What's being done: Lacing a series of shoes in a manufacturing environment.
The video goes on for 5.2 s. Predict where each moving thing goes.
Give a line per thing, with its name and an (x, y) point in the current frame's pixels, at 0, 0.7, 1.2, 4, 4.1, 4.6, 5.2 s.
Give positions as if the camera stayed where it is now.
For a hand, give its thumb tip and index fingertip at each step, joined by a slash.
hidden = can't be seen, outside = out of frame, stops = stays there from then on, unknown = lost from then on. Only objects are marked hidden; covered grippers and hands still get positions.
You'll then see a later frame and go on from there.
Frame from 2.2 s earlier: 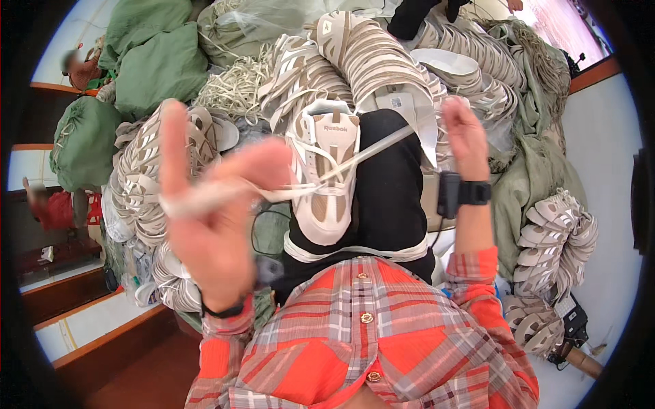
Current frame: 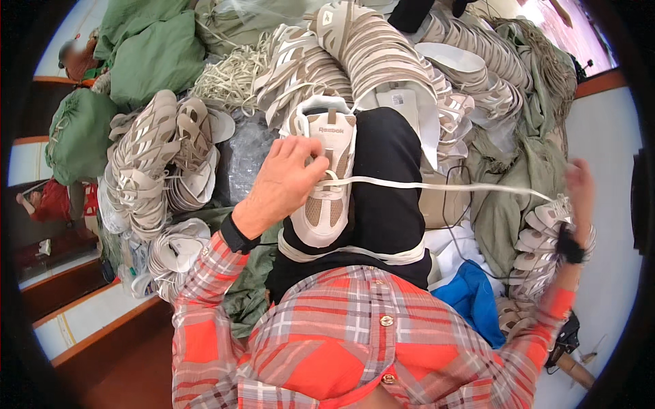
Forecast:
flat off-white shoelace: (430, 186) (397, 189) (397, 195) (296, 190) stops
left hand: (317, 176)/(321, 164) (323, 172)/(326, 166) (329, 175)/(329, 172) (289, 172)/(297, 165) (292, 170)/(296, 161) (288, 165)/(295, 162) (291, 168)/(290, 164)
right hand: (572, 175)/(572, 162) (348, 189)/(347, 184) (350, 190)/(352, 188) (315, 176)/(312, 158) (313, 177)/(311, 161) (313, 180)/(309, 162) (311, 184)/(309, 162)

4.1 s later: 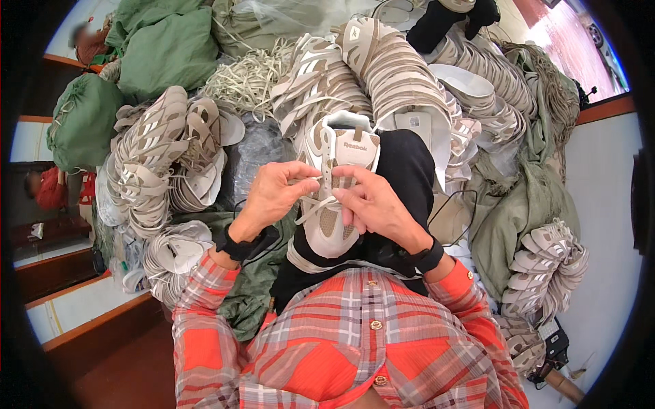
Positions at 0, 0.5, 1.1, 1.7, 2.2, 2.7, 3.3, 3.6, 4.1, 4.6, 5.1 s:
beige and white Reebok shoe upper: (336, 183) (337, 182) (338, 182) (337, 184) (340, 182) (341, 183) (337, 183) (345, 187) (351, 183) (338, 184) (333, 182)
flat off-white shoelace: (316, 204) (317, 203) (319, 203) (319, 204) (334, 193) (422, 169) (411, 178) (431, 191) (425, 193) (356, 198) (357, 192)
left hand: (313, 183)/(317, 174) (311, 178)/(316, 176) (312, 181)/(311, 177) (321, 177)/(314, 181) (317, 178)/(312, 169) (332, 194)/(332, 191) (311, 207)/(311, 198) (319, 214)/(315, 217) (319, 176)/(339, 170) (331, 169)/(333, 165) (348, 175)/(351, 169)
right hand: (339, 193)/(334, 176) (340, 196)/(333, 176) (338, 200)/(332, 176) (334, 182)/(329, 185) (385, 168)/(390, 163) (549, 180)/(547, 163) (536, 190)/(535, 181) (564, 210)/(563, 203) (563, 213)/(562, 208) (377, 188)/(374, 184) (368, 187)/(368, 185)

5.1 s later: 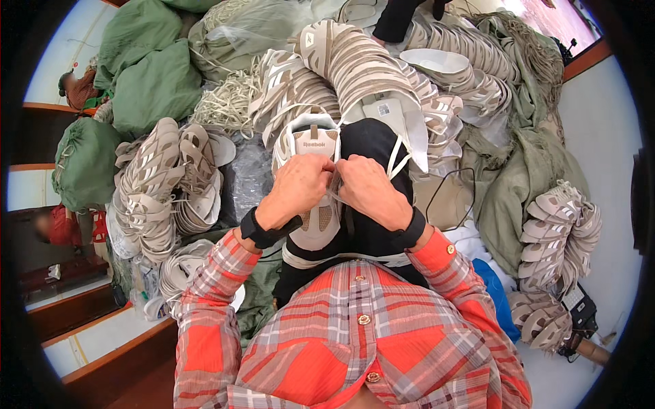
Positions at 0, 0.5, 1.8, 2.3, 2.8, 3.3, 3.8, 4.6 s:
flat off-white shoelace: (337, 187) (388, 175) (325, 178) (416, 150) (465, 137) (328, 176) (321, 181) (308, 191)
left hand: (324, 172)/(328, 166) (322, 174)/(324, 172) (210, 135)/(223, 128) unknown
right hand: (346, 181)/(346, 178) (343, 183)/(344, 166) (370, 215)/(380, 201) (278, 155)/(276, 157) unknown

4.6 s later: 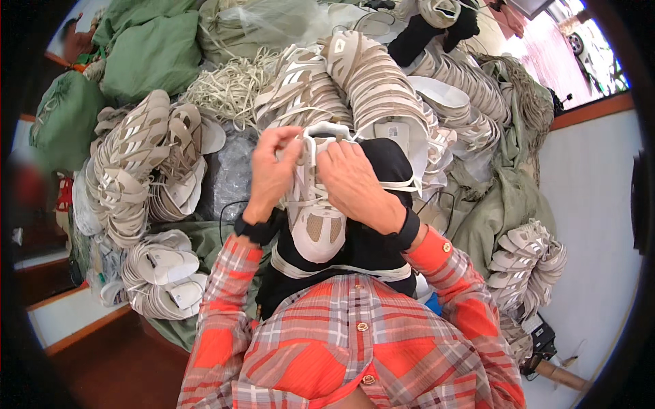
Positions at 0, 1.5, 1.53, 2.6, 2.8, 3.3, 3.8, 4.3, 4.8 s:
flat off-white shoelace: (316, 199) (205, 176) (204, 177) (310, 202) (308, 197) (330, 164) (365, 164) (377, 179) (340, 178)
left hand: (297, 139)/(297, 133) (102, 188)/(102, 185) (103, 187)/(102, 185) (299, 175)/(293, 172) (305, 176)/(295, 183) (288, 192)/(285, 205) (274, 186)/(285, 169) (358, 173)/(354, 163) (338, 165)/(328, 172)
right hand: (330, 175)/(327, 166) (299, 182)/(296, 177) (296, 182)/(296, 178) (323, 170)/(314, 175) (319, 173)/(313, 177) (399, 143)/(397, 146) (482, 156)/(479, 152) (466, 172)/(469, 165) (353, 170)/(353, 166)

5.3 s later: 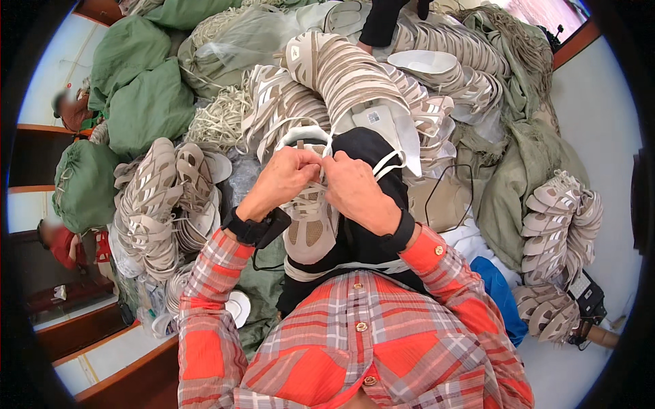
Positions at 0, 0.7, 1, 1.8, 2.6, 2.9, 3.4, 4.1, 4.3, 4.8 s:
flat off-white shoelace: (314, 192) (314, 175) (317, 170) (218, 157) (299, 193) (297, 186) (290, 171) (295, 181) (299, 186) (290, 181)
left hand: (316, 167)/(321, 171) (278, 151)/(275, 156) (271, 152)/(278, 156) (117, 131)/(122, 116) (280, 167)/(276, 169) (276, 164)/(278, 179) (222, 171)/(229, 153) (259, 170)/(258, 167) (282, 164)/(278, 161) (262, 176)/(265, 185)
right hand: (336, 180)/(335, 175) (341, 186)/(346, 180) (359, 162)/(359, 159) (276, 188)/(282, 188) (300, 163)/(294, 161) (317, 146)/(317, 144) (368, 112)/(358, 115) (324, 142)/(319, 134) (306, 155)/(304, 148) (299, 156)/(298, 157)

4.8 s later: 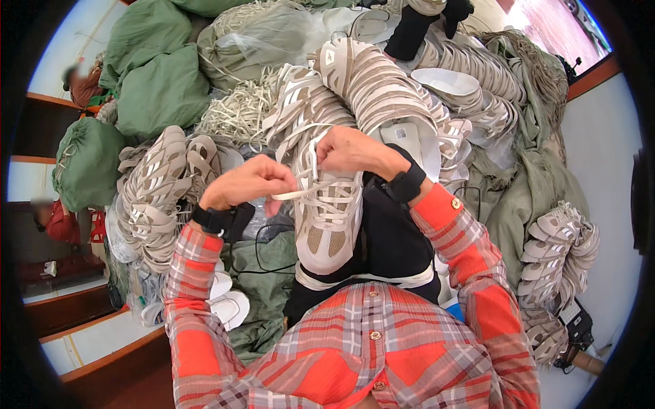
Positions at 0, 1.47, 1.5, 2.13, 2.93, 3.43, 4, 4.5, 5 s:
beige and white Reebok shoe upper: (329, 204) (325, 200) (326, 200) (311, 207) (311, 207) (321, 202) (318, 200) (319, 201) (326, 206)
flat off-white shoelace: (315, 190) (317, 194) (317, 194) (259, 218) (213, 279) (320, 218) (318, 212) (323, 218) (392, 175)
left hand: (289, 182)/(291, 191) (298, 210)/(302, 208) (298, 213)/(300, 208) (192, 258)/(197, 263) (119, 271)/(122, 269) (306, 207)/(303, 209) (312, 203)/(305, 210) (311, 204)/(309, 211) (317, 213)/(305, 210)
right hand: (327, 164)/(323, 165) (318, 211)/(317, 211) (315, 213)/(315, 215) (338, 176)/(344, 188) (294, 295)/(303, 288) (330, 225)/(326, 211) (331, 229)/(321, 200) (324, 208)/(324, 207) (470, 152)/(471, 152)

